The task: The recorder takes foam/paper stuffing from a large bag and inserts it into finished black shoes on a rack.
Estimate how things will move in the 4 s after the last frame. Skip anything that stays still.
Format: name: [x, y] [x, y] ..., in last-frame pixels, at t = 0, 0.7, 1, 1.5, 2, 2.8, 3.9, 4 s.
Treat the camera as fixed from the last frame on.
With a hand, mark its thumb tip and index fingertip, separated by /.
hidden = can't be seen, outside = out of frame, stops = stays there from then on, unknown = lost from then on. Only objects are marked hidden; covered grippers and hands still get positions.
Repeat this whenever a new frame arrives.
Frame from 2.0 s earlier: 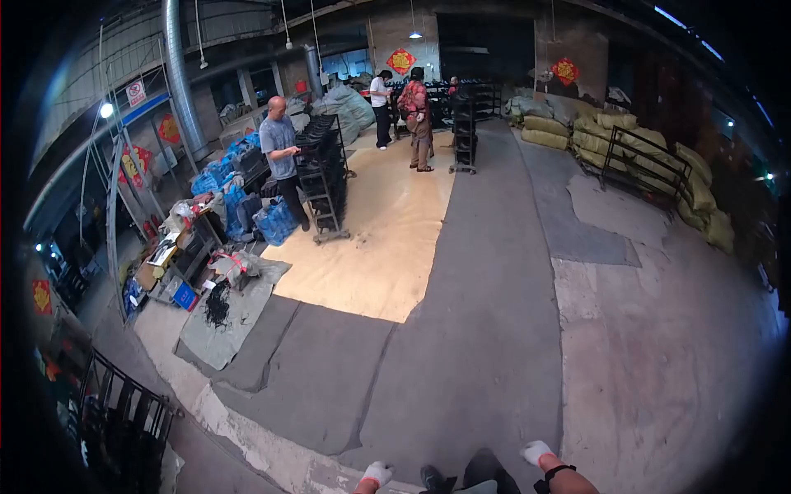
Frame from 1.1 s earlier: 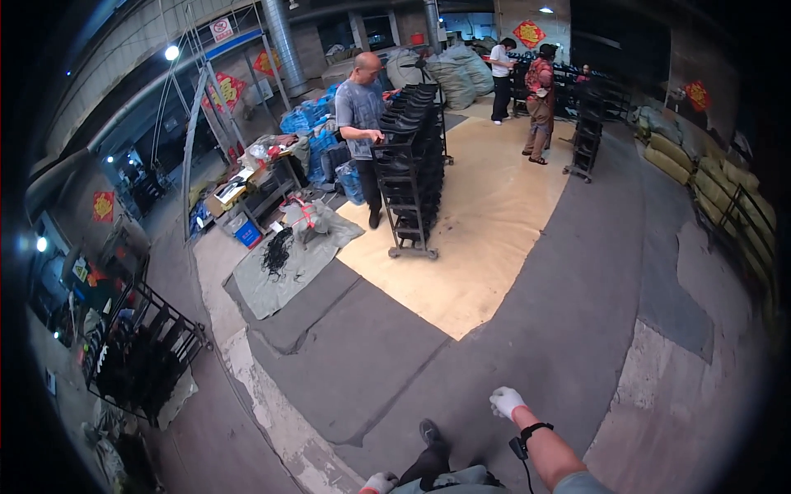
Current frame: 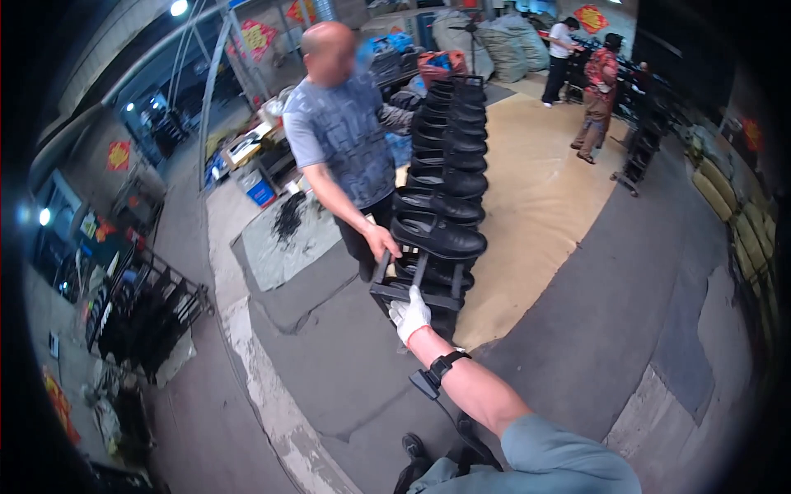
wheeled rack of black shoes: [441, 210] [426, 313] [443, 344] [477, 430] [497, 490] outside outside outside
right hand: [415, 287]/[405, 292] [456, 377]/[445, 370] [482, 424]/[480, 412] outside outside unknown

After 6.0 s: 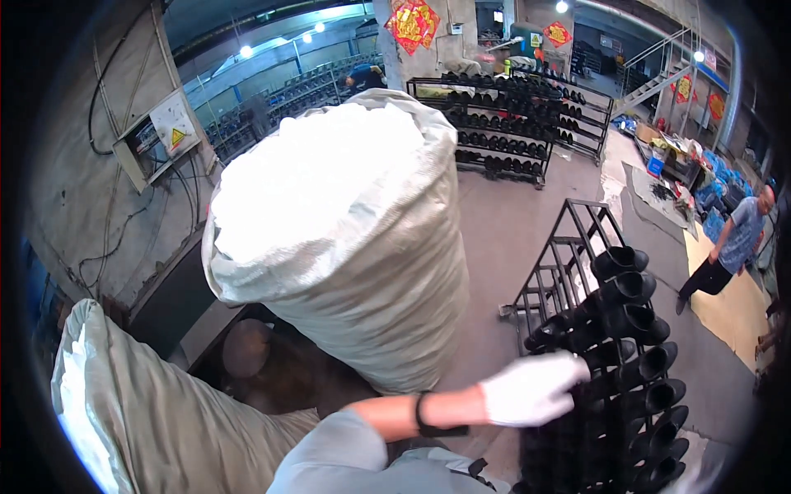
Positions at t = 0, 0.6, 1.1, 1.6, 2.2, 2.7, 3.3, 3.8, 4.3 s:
white shoe insert: hidden hidden [630, 216] [630, 235] [629, 252] stops
white shoe insert: hidden hidden [540, 262] [595, 272] [646, 282] [647, 303] [647, 323] stops
left hand: [560, 395]/[575, 372] [266, 224]/[275, 191] [518, 270]/[525, 259] [587, 283]/[584, 278] [629, 284]/[628, 298] [617, 341]/[618, 334] [331, 161]/[334, 127] [343, 147]/[345, 145] [457, 296]/[481, 265]
right hand: [702, 428]/[719, 408] [313, 200]/[312, 188] [644, 225]/[642, 215] [617, 260]/[617, 258] [650, 308]/[657, 289] [645, 321]/[646, 307] [394, 132]/[390, 107] [406, 165]/[404, 158] [534, 241]/[541, 197]

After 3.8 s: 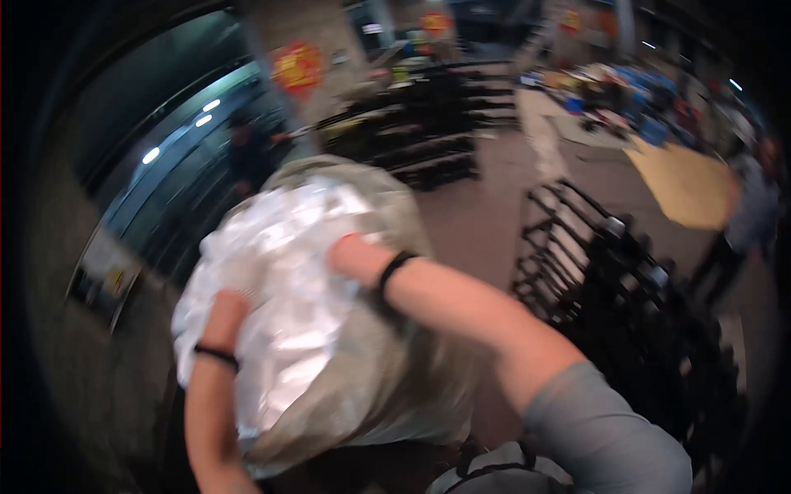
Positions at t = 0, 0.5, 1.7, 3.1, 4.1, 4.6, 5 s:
white shoe insert: hidden [488, 295] [660, 313] stops
white shoe insert: hidden [521, 370] [656, 349] [698, 354] stops
white shoe insert: hidden hidden hidden hidden [665, 416] [712, 394] [717, 390]
white shoe insert: hidden hidden hidden hidden [678, 436] [718, 420] [718, 424]
left hand: [246, 281]/[245, 277] [462, 398]/[467, 361] [635, 359]/[639, 348] [291, 376]/[278, 328] [631, 448]/[657, 421] [689, 431]/[697, 417] [687, 437]/[696, 426]
right hand: [315, 268]/[308, 261] [507, 312]/[485, 258] [679, 324]/[686, 305] [419, 348]/[391, 299] [659, 428]/[668, 406] [716, 394]/[715, 381] [714, 387]/[716, 370]

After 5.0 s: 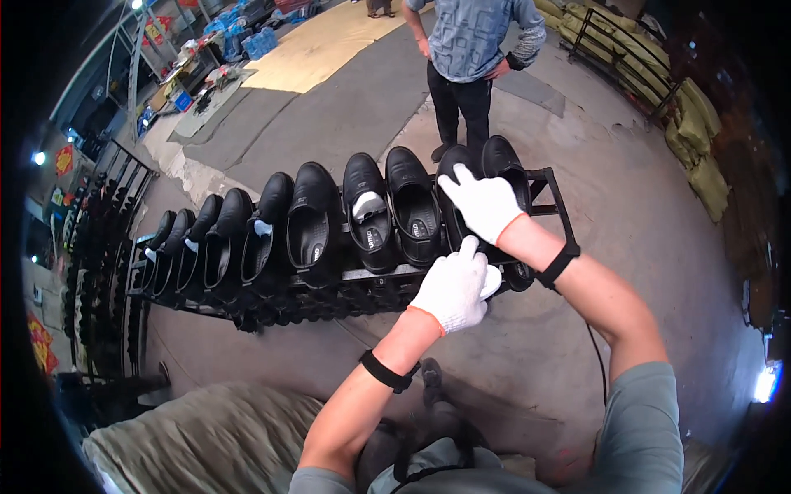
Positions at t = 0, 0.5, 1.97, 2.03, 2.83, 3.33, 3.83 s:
white shoe insert: [463, 209] [471, 196] stops
white shoe insert: [491, 282] [512, 306] hidden hidden [477, 257] stops
white shoe insert: hidden hidden hidden hidden hidden [348, 487] [359, 287]
white shoe insert: hidden hidden hidden hidden hidden [312, 406] [400, 315]
left hand: [472, 299]/[472, 276] [480, 293]/[489, 291] unknown
right hand: [463, 198]/[444, 180] [513, 332]/[522, 308] unknown

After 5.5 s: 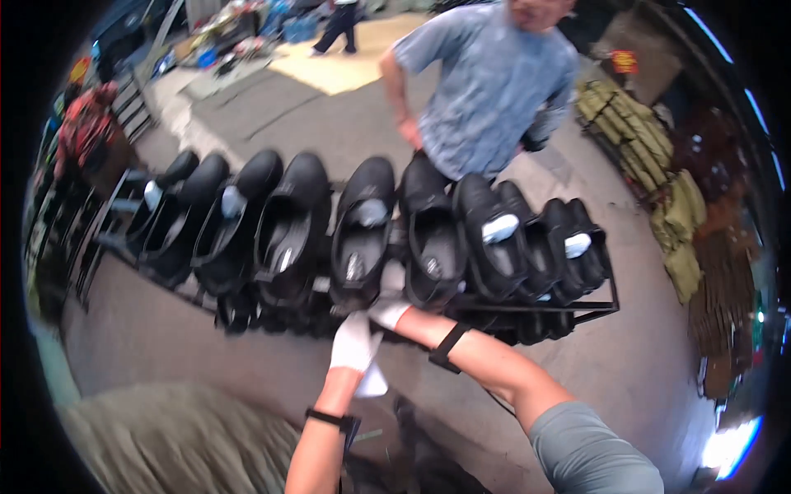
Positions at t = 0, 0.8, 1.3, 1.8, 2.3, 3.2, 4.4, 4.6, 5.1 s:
white shoe insert: [371, 380] [306, 328] hidden hidden hidden [256, 266] stops
white shoe insert: hidden hidden hidden hidden hidden hidden [190, 274] [167, 281] [172, 274]
left hand: [395, 323]/[385, 307] [258, 301]/[265, 299] [253, 324]/[246, 317] outside/[235, 464] unknown
right hand: [384, 299]/[382, 289] [312, 348]/[309, 324] [243, 304]/[241, 290] [252, 309]/[247, 295] unknown

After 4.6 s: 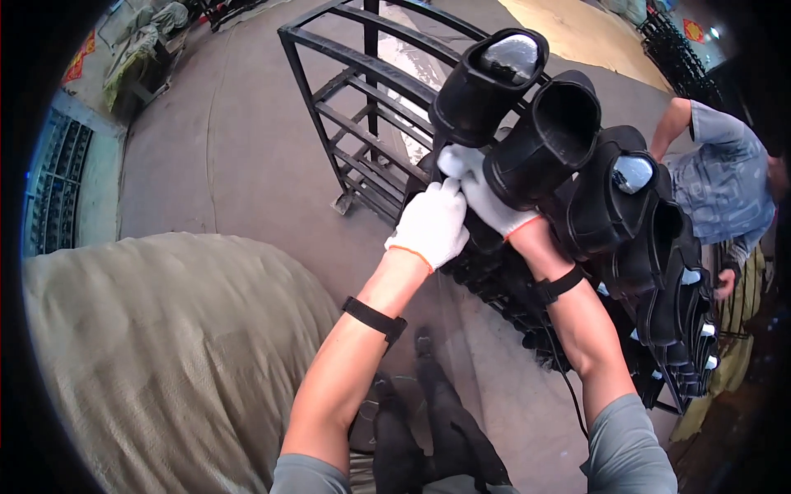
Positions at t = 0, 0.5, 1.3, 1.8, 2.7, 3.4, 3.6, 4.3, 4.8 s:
white shoe insert: [452, 162] [464, 159] [481, 155] [481, 155] [481, 155] [481, 155] [481, 155] hidden hidden
white shoe insert: hidden hidden hidden hidden hidden outside outside [512, 269] [481, 216]
left hand: [452, 224]/[448, 212] [455, 245]/[453, 233] [421, 235]/[421, 227] [441, 406]/[437, 376] unknown
right hand: [463, 170]/[449, 156] [477, 165]/[476, 156] [425, 195]/[430, 184] [412, 234]/[414, 209] unknown

